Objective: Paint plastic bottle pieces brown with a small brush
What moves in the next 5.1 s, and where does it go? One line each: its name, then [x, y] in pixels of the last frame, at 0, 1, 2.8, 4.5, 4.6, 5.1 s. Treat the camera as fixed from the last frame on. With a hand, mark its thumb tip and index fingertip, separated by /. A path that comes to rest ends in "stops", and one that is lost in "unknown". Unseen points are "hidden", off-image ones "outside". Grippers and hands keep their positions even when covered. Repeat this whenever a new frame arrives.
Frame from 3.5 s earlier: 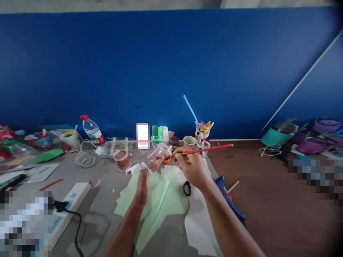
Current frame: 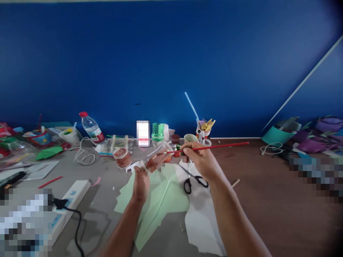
red paintbrush: [205, 148] [209, 150] [204, 152] [195, 148] [191, 148] [184, 153]
clear plastic bottle piece, partly painted brown: [156, 158] [157, 157] [153, 157] stops
left hand: [137, 163]/[155, 160] [134, 163]/[153, 158] [127, 159]/[150, 150] [127, 161]/[144, 155] [128, 161]/[144, 155] [131, 160]/[147, 155]
right hand: [183, 149]/[181, 150] [186, 149]/[182, 152] [183, 150]/[178, 152] [182, 148]/[179, 150] [181, 149]/[178, 151] [176, 152]/[173, 153]

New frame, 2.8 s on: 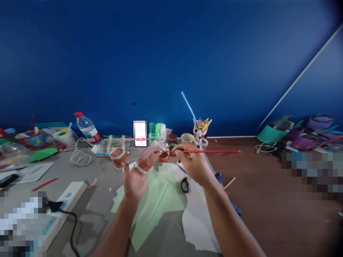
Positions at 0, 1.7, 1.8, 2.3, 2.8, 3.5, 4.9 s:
red paintbrush: [199, 151] [191, 147] [188, 148] [181, 152] [182, 151] [192, 149] [186, 148]
left hand: [123, 159]/[147, 150] [124, 161]/[140, 156] [124, 161]/[141, 155] [127, 161]/[144, 156] unknown

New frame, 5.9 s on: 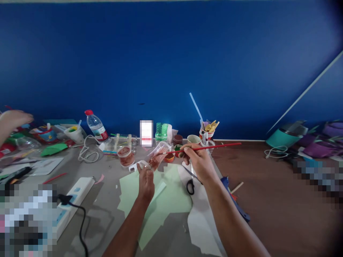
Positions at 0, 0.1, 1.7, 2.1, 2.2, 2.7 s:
red paintbrush: [197, 149] [198, 149] [197, 150] [196, 151] [193, 152] [204, 148]
left hand: [150, 170]/[156, 166] [150, 170]/[157, 167] [136, 163]/[152, 156] unknown
right hand: [183, 148]/[180, 151] [184, 148]/[181, 151] [181, 151]/[177, 154] [178, 153]/[175, 156] [178, 153]/[175, 156] [187, 147]/[184, 149]

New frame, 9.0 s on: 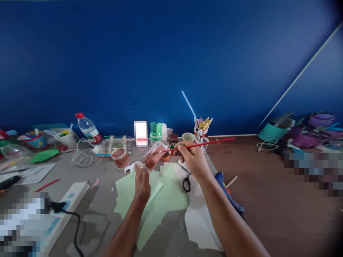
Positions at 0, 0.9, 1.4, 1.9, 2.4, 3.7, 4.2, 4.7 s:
red paintbrush: [193, 146] [194, 145] [199, 143] [195, 143] [203, 142] [205, 142] [200, 143] [200, 144]
clear plastic bottle piece, partly painted brown: [154, 156] [156, 157] [155, 157] [155, 156] [154, 156] hidden [147, 155] [146, 155]
left hand: [145, 171]/[151, 166] [155, 177]/[159, 166] [156, 178]/[159, 165] stops
right hand: [180, 146]/[177, 148] [180, 145]/[178, 148] [184, 143]/[182, 146] [185, 141]/[183, 145] [188, 139]/[187, 142] [188, 140]/[185, 143] [185, 141]/[182, 143] [184, 141]/[180, 144]

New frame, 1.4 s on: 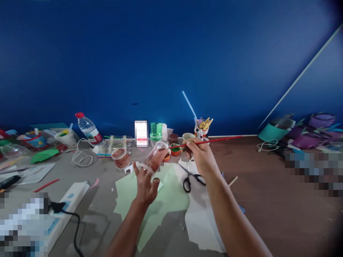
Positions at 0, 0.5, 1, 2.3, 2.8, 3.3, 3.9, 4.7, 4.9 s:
red paintbrush: [200, 143] [196, 144] [204, 142] [206, 143] [201, 143] [201, 145] [198, 144] [188, 148] [192, 146]
clear plastic bottle piece, partly painted brown: [156, 157] [155, 156] [155, 156] hidden [148, 156] [147, 155] [148, 155] stops
right hand: [185, 143]/[183, 146] [186, 142]/[184, 145] [189, 139]/[188, 143] [189, 140]/[186, 143] [186, 141]/[183, 143] [185, 141]/[181, 144] [182, 143]/[180, 146] [175, 147]/[172, 150] [177, 146]/[174, 149]

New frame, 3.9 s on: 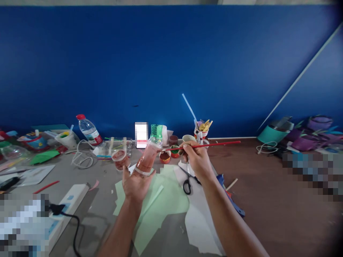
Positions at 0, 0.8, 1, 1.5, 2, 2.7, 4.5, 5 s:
red paintbrush: [198, 146] [188, 150] [192, 148] [195, 148] [188, 150] [201, 145] [192, 156] [197, 154]
clear plastic bottle piece, partly painted brown: [148, 157] [149, 157] [150, 157] [152, 158] [152, 158] [153, 159] [163, 162] [164, 163]
left hand: [125, 166]/[138, 158] [125, 166]/[140, 158] [126, 165]/[141, 157] [127, 164]/[145, 156] [129, 163]/[148, 156] [128, 164]/[146, 157] [143, 171]/[148, 164] [134, 163]/[156, 162]
right hand: [183, 145]/[180, 148] [176, 149]/[172, 152] [177, 148]/[174, 151] [178, 147]/[175, 149] [173, 152]/[171, 156] [184, 145]/[182, 147] [178, 147]/[178, 145] [179, 149]/[178, 143]

